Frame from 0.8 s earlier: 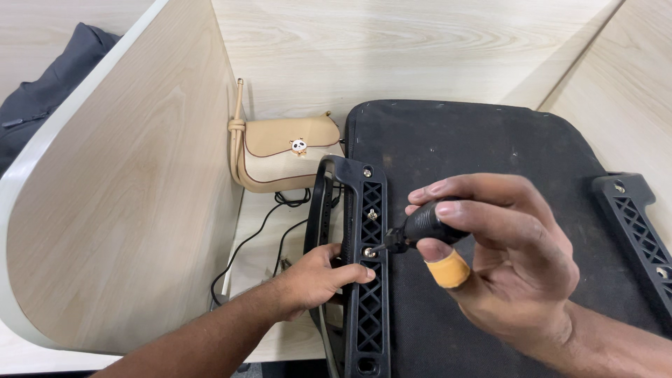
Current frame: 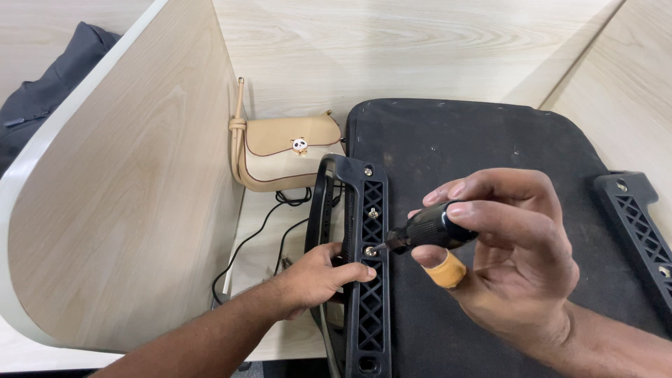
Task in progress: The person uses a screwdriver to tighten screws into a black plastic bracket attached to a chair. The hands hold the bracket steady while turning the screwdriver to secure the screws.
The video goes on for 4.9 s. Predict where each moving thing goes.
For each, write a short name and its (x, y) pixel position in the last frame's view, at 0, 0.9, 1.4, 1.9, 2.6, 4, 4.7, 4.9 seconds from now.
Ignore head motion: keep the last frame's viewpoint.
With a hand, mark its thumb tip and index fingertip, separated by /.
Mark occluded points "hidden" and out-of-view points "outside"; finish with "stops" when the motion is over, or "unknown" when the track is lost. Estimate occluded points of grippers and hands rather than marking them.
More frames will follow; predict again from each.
black-handled screwdriver: (422, 231) (428, 207) (453, 222) (431, 253) (437, 251) (465, 206) (476, 214) (469, 226)
left hand: (371, 275)/(358, 266) (371, 276)/(362, 269) (371, 274)/(352, 267) (371, 253)/(331, 232) (371, 259)/(372, 250) (364, 255)/(361, 246) (367, 259)/(366, 246) (366, 259)/(368, 246)
right hand: (414, 252)/(455, 205) (423, 212)/(457, 155) (454, 247)/(491, 199) (428, 281)/(454, 253) (433, 281)/(462, 243) (483, 195)/(523, 153) (514, 195)/(553, 171) (516, 195)/(537, 186)

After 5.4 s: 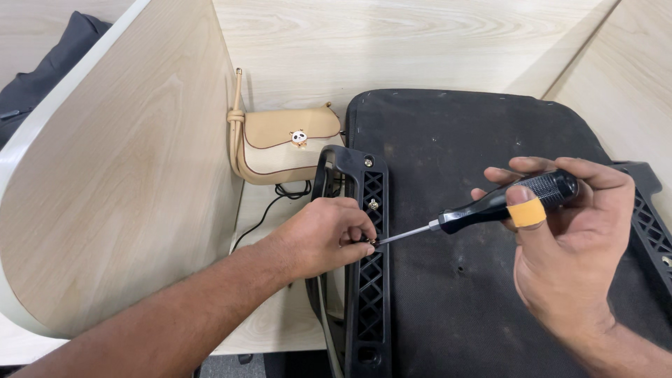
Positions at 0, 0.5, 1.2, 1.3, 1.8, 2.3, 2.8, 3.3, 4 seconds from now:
black-handled screwdriver: (479, 212) (474, 211) (437, 189) (441, 189) (422, 192) (401, 229) (394, 200) (394, 204) (387, 197)
right hand: (520, 193)/(560, 167) (489, 205)/(553, 164) (440, 197)/(476, 134) (437, 190)/(479, 132) (426, 204)/(430, 123) (399, 267)/(411, 191) (392, 224)/(398, 165) (390, 230)/(405, 171) (384, 221)/(391, 163)

